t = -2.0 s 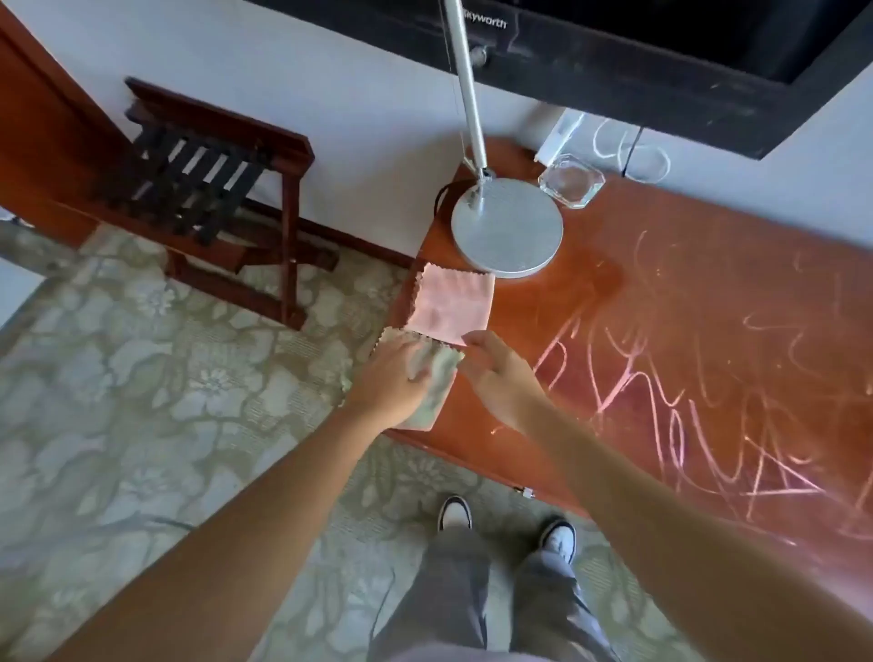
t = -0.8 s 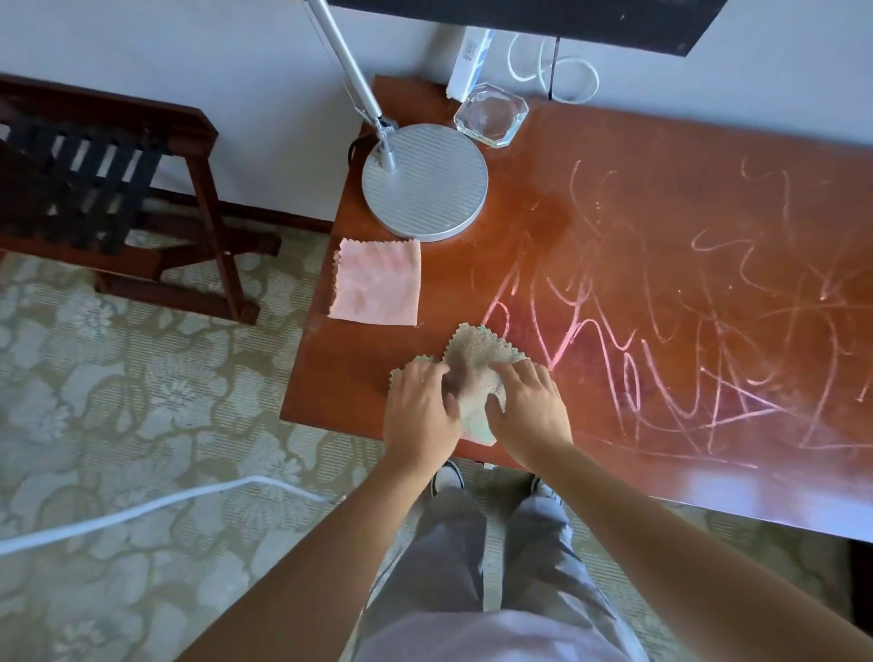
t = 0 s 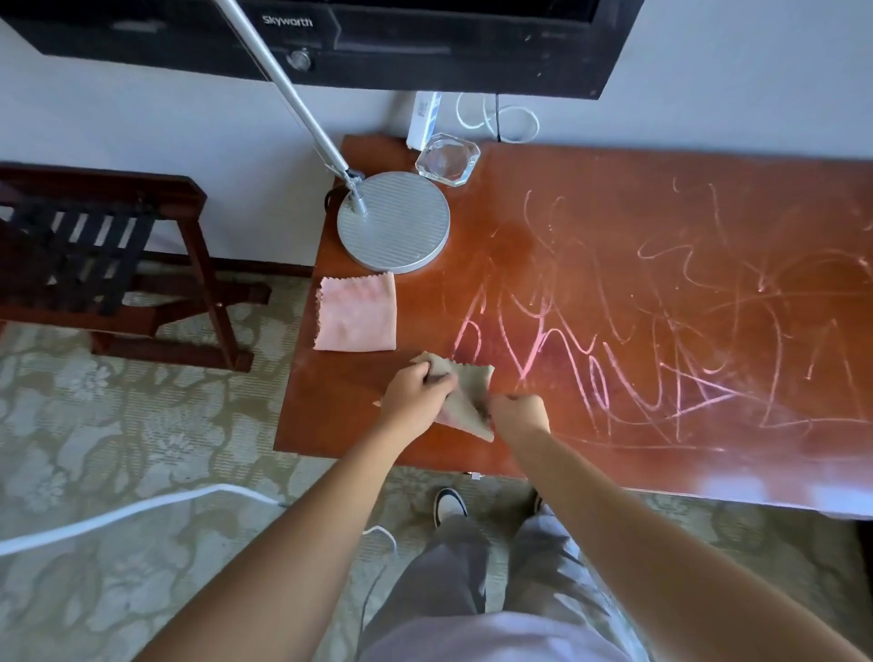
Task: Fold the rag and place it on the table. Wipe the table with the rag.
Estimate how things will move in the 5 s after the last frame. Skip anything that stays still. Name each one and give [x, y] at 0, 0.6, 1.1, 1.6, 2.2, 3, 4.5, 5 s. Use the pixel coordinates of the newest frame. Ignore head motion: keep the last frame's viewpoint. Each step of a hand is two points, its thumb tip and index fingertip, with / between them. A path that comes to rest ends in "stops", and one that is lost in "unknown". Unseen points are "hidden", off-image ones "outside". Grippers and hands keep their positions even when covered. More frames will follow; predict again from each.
green and pink rag: [460, 394] [442, 336] [432, 315] [422, 312] [447, 312] [445, 396] [472, 317] [462, 312]
left hand: [452, 375]/[445, 393] [421, 296]/[412, 269] [423, 291]/[422, 272] [421, 280]/[411, 282] [412, 296]/[412, 303] [403, 432]/[409, 418] [419, 361]/[410, 338] [410, 362]/[404, 336]
right hand: [500, 413]/[489, 417] [502, 321]/[492, 303] [487, 311]/[478, 279] [462, 294]/[460, 252] [489, 294]/[473, 293] [445, 435]/[445, 403] [447, 323]/[454, 286] [436, 318]/[438, 281]

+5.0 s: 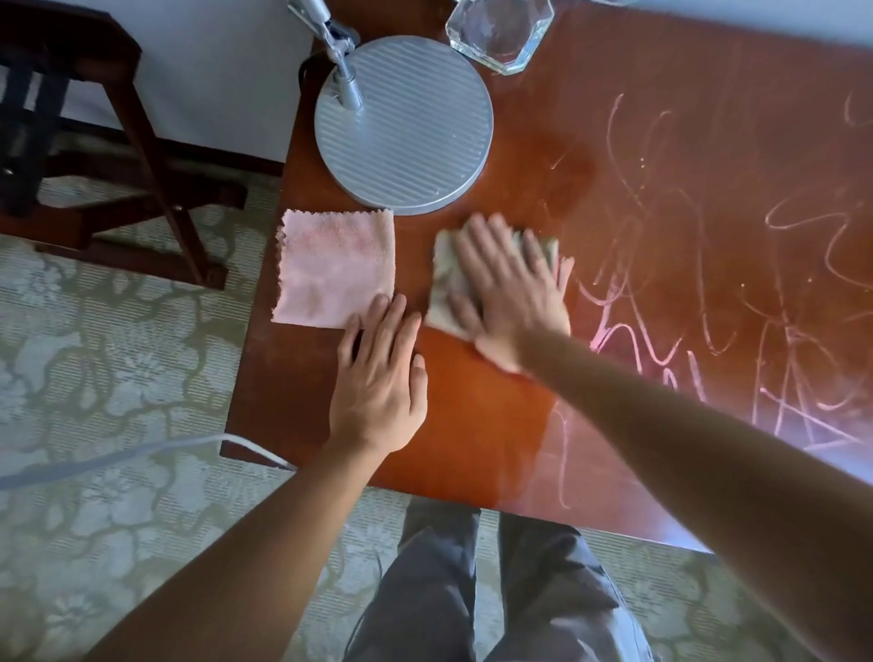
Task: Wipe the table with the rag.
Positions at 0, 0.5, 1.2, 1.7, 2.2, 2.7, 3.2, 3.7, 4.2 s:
green and pink rag: [494, 284] [479, 396] [556, 388] [515, 461] [614, 467] [544, 451] [562, 399] [619, 325] [652, 285]
left hand: [412, 352]/[407, 311] [411, 356]/[407, 312] [448, 369]/[438, 326] [449, 370]/[438, 325] [509, 336]/[499, 287] stops
right hand: [455, 291]/[464, 232] [440, 415]/[439, 351] [515, 395]/[522, 333] [477, 472]/[484, 409] [578, 462]/[592, 402] [505, 452]/[524, 393] [517, 398]/[540, 344] [581, 319]/[618, 273] [610, 275]/[651, 233]

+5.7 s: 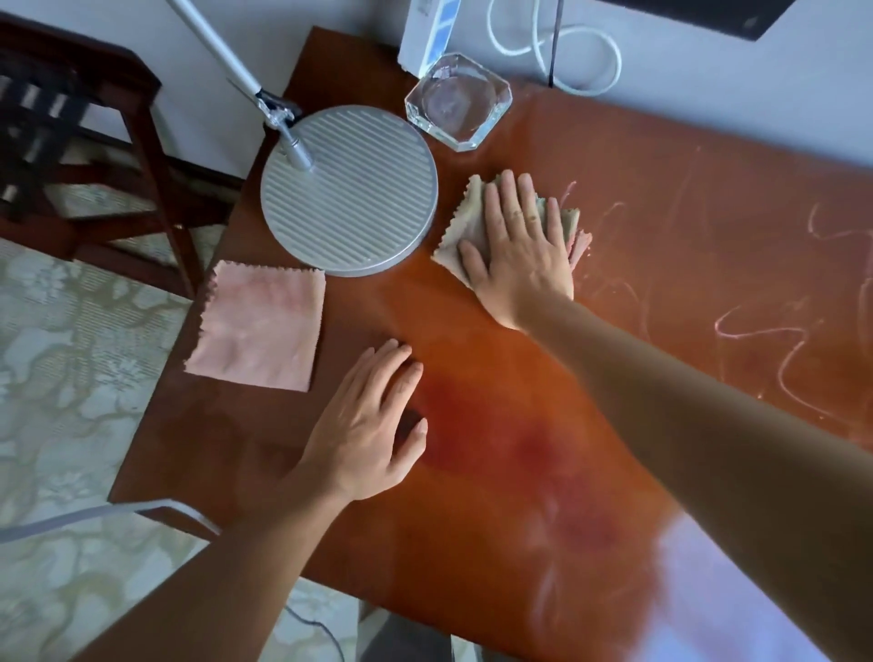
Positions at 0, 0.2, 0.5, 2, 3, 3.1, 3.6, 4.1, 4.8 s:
green and pink rag: [507, 236] [482, 302] [541, 205] [556, 264] [581, 170] [577, 205] [503, 226] [584, 241] [647, 289]
left hand: [421, 412]/[410, 363] [435, 389]/[417, 351] [482, 325]/[459, 285] [490, 306]/[460, 266] [486, 307]/[459, 267] [487, 307]/[461, 266] [488, 310]/[460, 272] [492, 314]/[463, 274] [584, 282]/[557, 234]
right hand: [467, 240]/[499, 185] [437, 310]/[453, 252] [504, 209]/[516, 159] [518, 274]/[517, 220] [543, 168]/[549, 121] [537, 215]/[531, 165] [468, 227]/[468, 181] [546, 242]/[555, 190] [609, 302]/[605, 246]

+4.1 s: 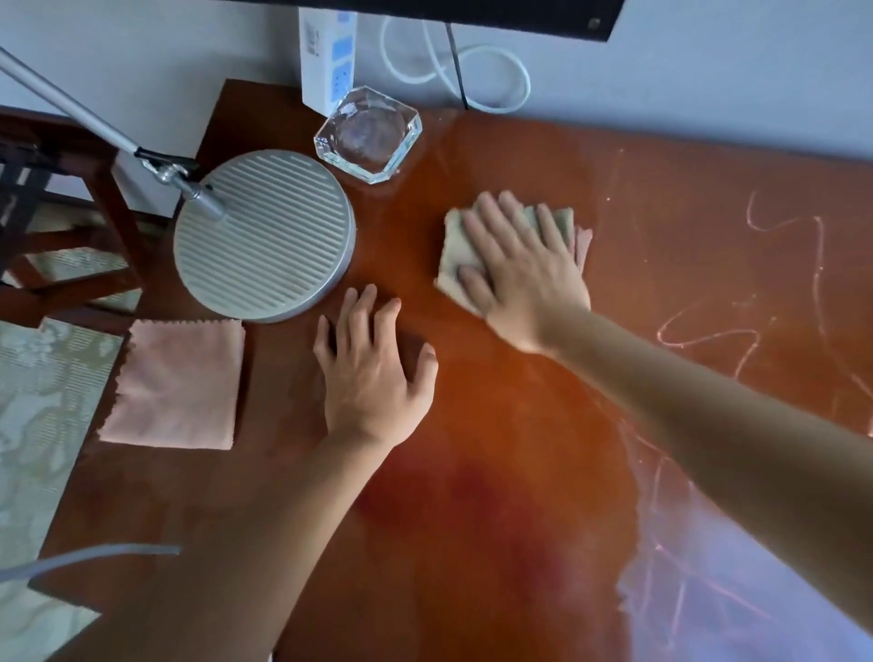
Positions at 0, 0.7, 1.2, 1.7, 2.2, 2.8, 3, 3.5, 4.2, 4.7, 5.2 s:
green and pink rag: [509, 259] [578, 303] [571, 248] [626, 276] [650, 201] [655, 215] [620, 357] [624, 329] [571, 442] [569, 406] [516, 465]
left hand: [420, 346]/[389, 307] [512, 303]/[483, 255] [512, 298]/[482, 254] [511, 300]/[482, 255] [510, 301]/[479, 255] [510, 304]/[480, 256] [509, 304]/[481, 256] [513, 307]/[488, 257] [515, 308]/[498, 256] [515, 314]/[509, 265] [420, 400]/[440, 355]
right hand: [466, 265]/[474, 210] [537, 321]/[531, 262] [529, 266]/[523, 211] [582, 287]/[582, 229] [607, 197]/[620, 150] [611, 209]/[627, 159] [575, 371]/[576, 309] [583, 336]/[590, 273] [521, 443]/[538, 375] [524, 397]/[555, 343] [468, 458]/[504, 397]

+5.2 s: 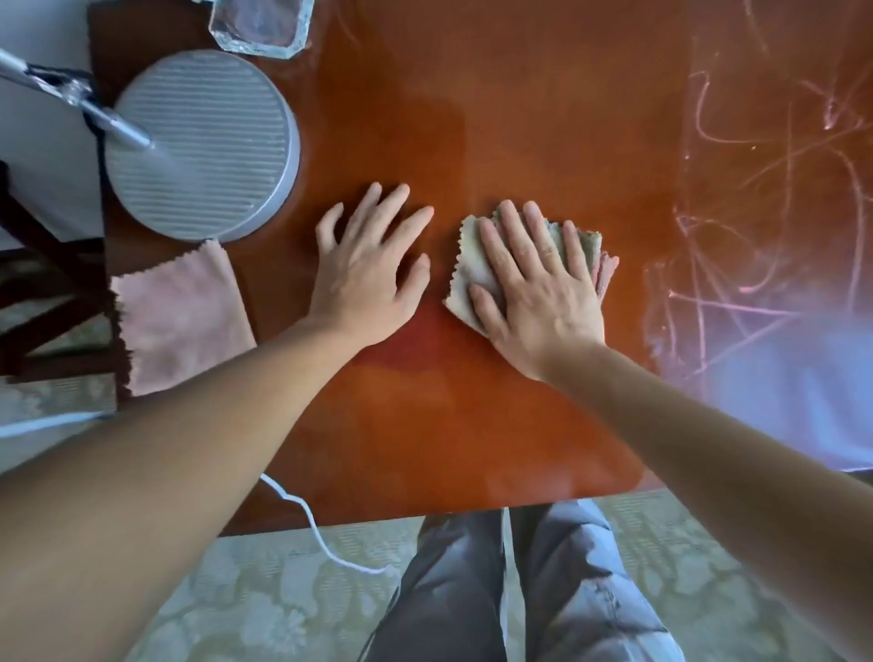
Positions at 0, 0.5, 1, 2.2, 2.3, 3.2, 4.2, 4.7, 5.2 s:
green and pink rag: [527, 276] [438, 439] [493, 423] [627, 407] [661, 407] [729, 356] [786, 291] [733, 285] [685, 279]
left hand: [419, 252]/[422, 208] [410, 261]/[412, 212] [443, 261]/[443, 211] [598, 266]/[592, 213] stops
right hand: [481, 284]/[494, 222] [400, 455]/[396, 385] [452, 432]/[456, 367] [577, 400]/[604, 342] [613, 402]/[633, 340] [684, 334]/[737, 292] [737, 278]/[786, 231] [681, 274]/[722, 220] [626, 275]/[663, 220]

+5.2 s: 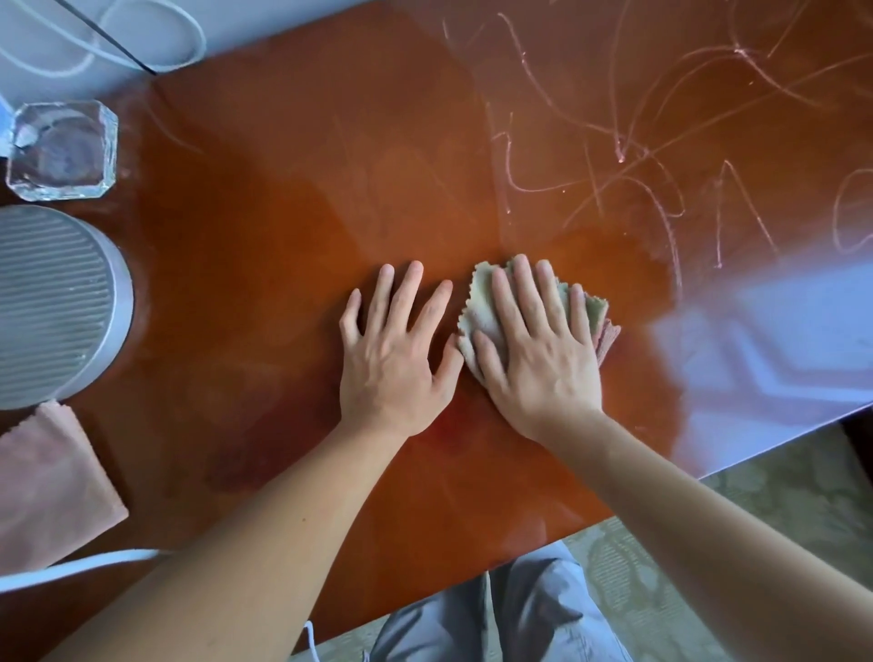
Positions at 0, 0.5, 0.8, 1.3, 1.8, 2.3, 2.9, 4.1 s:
green and pink rag: [535, 325] [525, 277] [594, 243] [543, 276] [533, 223] [508, 131] [503, 119] [448, 57]
left hand: [450, 334]/[439, 281] [446, 333]/[435, 287] [447, 331]/[437, 282] [440, 221]/[428, 182] stops
right hand: [481, 333]/[503, 272] [480, 280]/[505, 223] [547, 250]/[563, 192] [502, 295]/[493, 238] [495, 241]/[485, 187] [468, 146]/[462, 95] [463, 131]/[456, 78] [405, 58]/[404, 6]

